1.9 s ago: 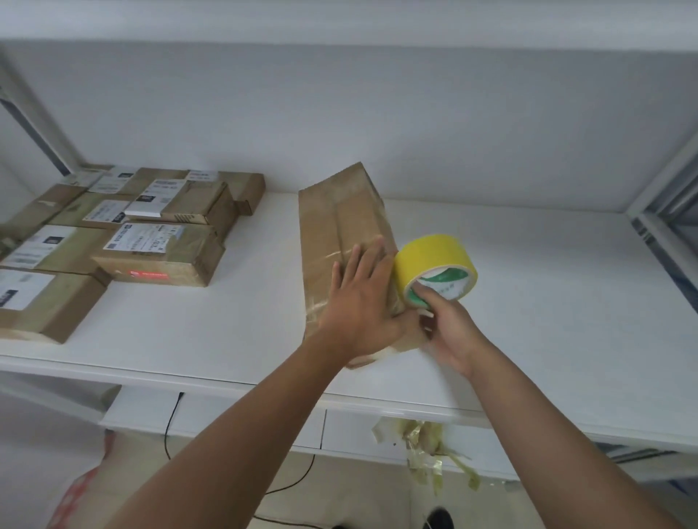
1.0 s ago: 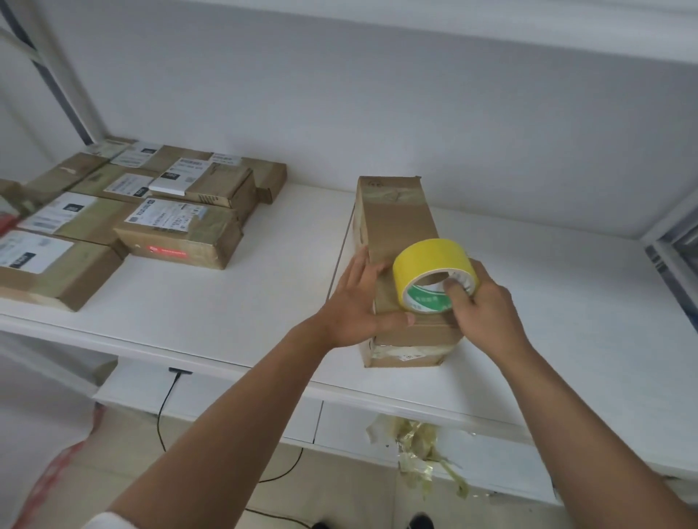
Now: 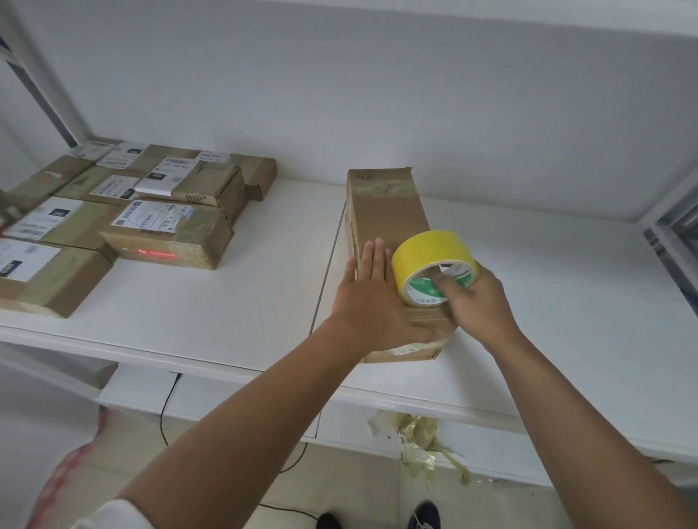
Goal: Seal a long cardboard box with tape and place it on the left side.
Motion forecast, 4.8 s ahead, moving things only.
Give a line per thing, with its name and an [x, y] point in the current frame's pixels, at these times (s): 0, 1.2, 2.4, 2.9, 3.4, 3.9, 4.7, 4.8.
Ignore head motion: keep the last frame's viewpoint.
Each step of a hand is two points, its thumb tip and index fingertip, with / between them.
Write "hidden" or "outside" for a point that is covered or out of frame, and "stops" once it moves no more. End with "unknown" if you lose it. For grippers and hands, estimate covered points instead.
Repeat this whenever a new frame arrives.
long cardboard box: [390, 262] [396, 256] [395, 257] [395, 257] [395, 254] [389, 255] [399, 271] [400, 272]
yellow tape roll: [434, 268] [459, 267] [453, 268] [489, 267] [483, 286] [463, 304] [418, 270] [407, 281]
left hand: [440, 328]/[387, 243] [437, 327]/[407, 242] [452, 315]/[416, 237] [447, 314]/[433, 246] [455, 307]/[439, 251] [445, 312]/[433, 258] [406, 311]/[397, 250] [400, 321]/[386, 261]
right hand: [437, 275]/[438, 270] [469, 267]/[469, 258] [446, 277]/[446, 266] [487, 278]/[488, 272] [473, 293]/[476, 293] [446, 310]/[434, 325] [432, 278]/[440, 278] [424, 287]/[438, 278]

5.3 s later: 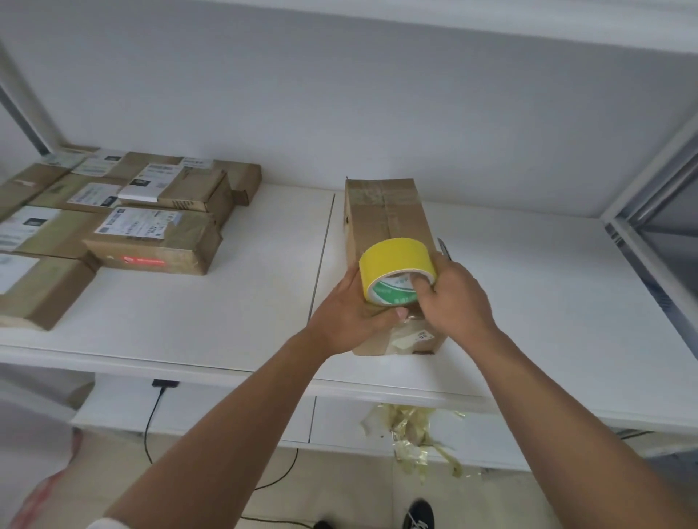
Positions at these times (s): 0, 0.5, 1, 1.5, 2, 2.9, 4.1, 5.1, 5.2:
long cardboard box: [392, 262] [394, 262] [397, 263] [398, 261] [396, 262] [398, 261] [386, 239] [384, 259] [386, 259]
yellow tape roll: [397, 272] [424, 269] [447, 268] [441, 269] [470, 270] [482, 279] [425, 253] [416, 266] [419, 265]
left hand: [410, 311]/[383, 260] [425, 307]/[383, 251] [427, 314]/[378, 252] [451, 318]/[398, 255] [442, 326]/[412, 258] [447, 324]/[424, 258] [427, 295]/[405, 227] [407, 304]/[382, 241] [416, 305]/[384, 241]
right hand: [419, 272]/[423, 253] [419, 277]/[436, 271] [456, 269]/[456, 257] [440, 274]/[441, 268] [478, 269]/[474, 256] [481, 282]/[476, 287] [427, 266]/[430, 283] [413, 278]/[417, 267] [415, 278]/[416, 268]

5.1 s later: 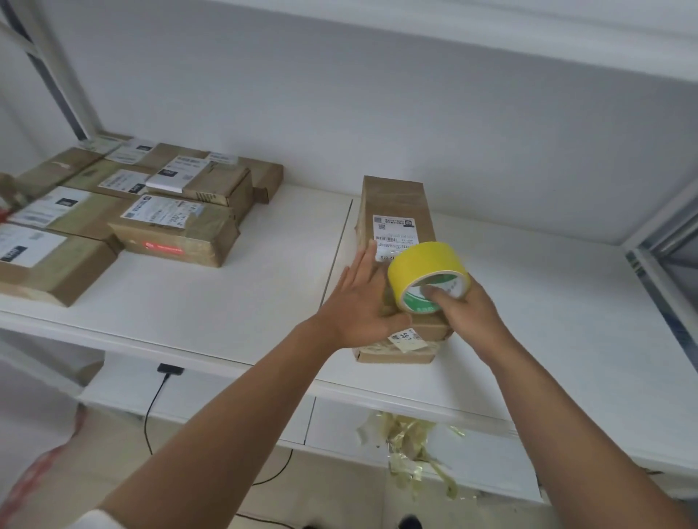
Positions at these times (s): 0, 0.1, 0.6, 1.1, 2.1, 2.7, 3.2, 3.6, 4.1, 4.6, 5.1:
long cardboard box: [396, 267] [398, 267] [401, 267] [400, 267] [403, 266] [403, 264] [366, 256] [372, 268] stops
yellow tape roll: [428, 277] [431, 276] [455, 278] [459, 280] [492, 287] [474, 322] [416, 279] [365, 277] [399, 280] [426, 277] [421, 275]
left hand: [415, 314]/[395, 249] [425, 316]/[397, 249] [419, 330]/[389, 253] [422, 330]/[400, 259] [411, 323]/[409, 308] [442, 327]/[429, 303] [355, 303]/[355, 273] [355, 319]/[340, 284] [344, 304]/[335, 285] [367, 319]/[350, 283] [373, 328]/[360, 288]
right hand: [424, 289]/[428, 277] [425, 288]/[428, 279] [453, 288]/[454, 278] [475, 282]/[469, 269] [501, 290]/[497, 279] [460, 330]/[456, 330] [403, 295]/[401, 291] [382, 288]/[399, 278] [403, 286]/[410, 274] [450, 276]/[443, 249] [428, 275]/[434, 261]

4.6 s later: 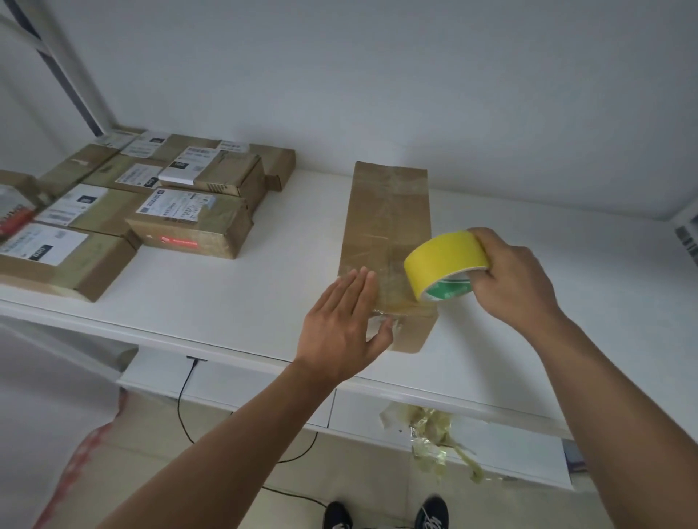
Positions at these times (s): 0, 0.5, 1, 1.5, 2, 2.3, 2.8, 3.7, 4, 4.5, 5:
long cardboard box: [387, 254] [389, 255] [387, 254] [397, 252] [390, 256] [386, 253] [366, 236] [406, 260] [407, 261] [413, 261] [416, 260]
yellow tape roll: [446, 265] [441, 263] [468, 264] [481, 279] [479, 284] [461, 295] [425, 244] [458, 248] [452, 254] [493, 264] [497, 271]
left hand: [383, 311]/[365, 273] [389, 320]/[375, 278] [395, 325]/[382, 281] [406, 329]/[414, 289] [424, 327]/[415, 291] [437, 310]/[425, 276] [364, 270]/[366, 242] [376, 294]/[381, 274] [384, 295]/[383, 279] [428, 315]/[418, 276] [447, 323]/[425, 280]
right hand: [473, 264]/[465, 234] [448, 263]/[455, 247] [487, 266]/[480, 242] [494, 286]/[491, 265] [498, 290]/[493, 274] [464, 304]/[462, 312] [413, 263]/[411, 262] [478, 250]/[476, 230] [472, 255]/[467, 253] [515, 269]/[513, 249] [523, 275]/[519, 263]

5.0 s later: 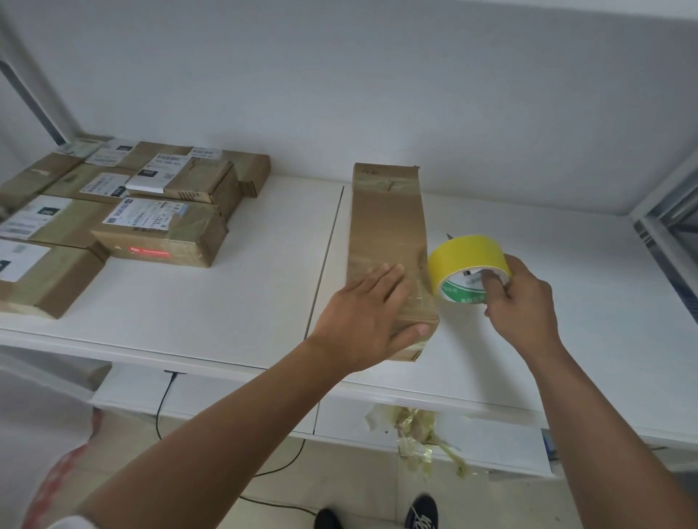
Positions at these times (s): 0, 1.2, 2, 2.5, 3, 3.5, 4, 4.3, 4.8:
long cardboard box: [389, 262] [358, 251] [359, 266] [368, 269] [372, 270] [373, 266] [370, 264] [370, 262] [348, 249]
yellow tape roll: [468, 269] [429, 263] [361, 259] [402, 266] [426, 273] [417, 270] [457, 290] [446, 301] [406, 278]
left hand: [421, 322]/[399, 280] [387, 304]/[374, 265] [331, 306]/[315, 274] [324, 309]/[324, 275] [327, 309]/[328, 274] [395, 340]/[376, 246] [396, 334]/[376, 254] [401, 337]/[399, 263] [358, 317]/[356, 253]
right hand: [492, 272]/[489, 261] [413, 284]/[415, 269] [382, 262]/[386, 250] [425, 273]/[421, 245] [446, 286]/[447, 250] [420, 286]/[432, 261] [479, 299]/[481, 287] [459, 307]/[459, 297] [395, 295]/[396, 284]

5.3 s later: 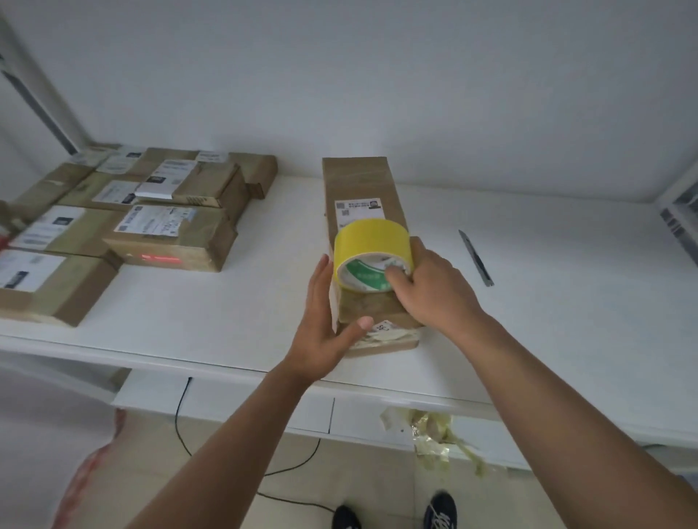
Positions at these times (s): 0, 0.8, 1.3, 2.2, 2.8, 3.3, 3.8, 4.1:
yellow tape roll: [373, 255] [407, 243] [454, 249] [440, 243] [447, 244] [461, 249] [451, 274] [445, 275]
left hand: [369, 309]/[335, 254] [359, 296]/[348, 257] [358, 294]/[361, 278] [379, 299]/[380, 281] [404, 324]/[396, 287] [410, 321]/[396, 279] [410, 235]/[395, 232] [412, 239]/[403, 212]
right hand: [390, 259]/[403, 248] [429, 243]/[428, 229] [481, 250]/[471, 226] [468, 244]/[459, 194] [463, 244]/[461, 216] [466, 262]/[465, 253] [429, 288]/[425, 285] [430, 290]/[428, 286]

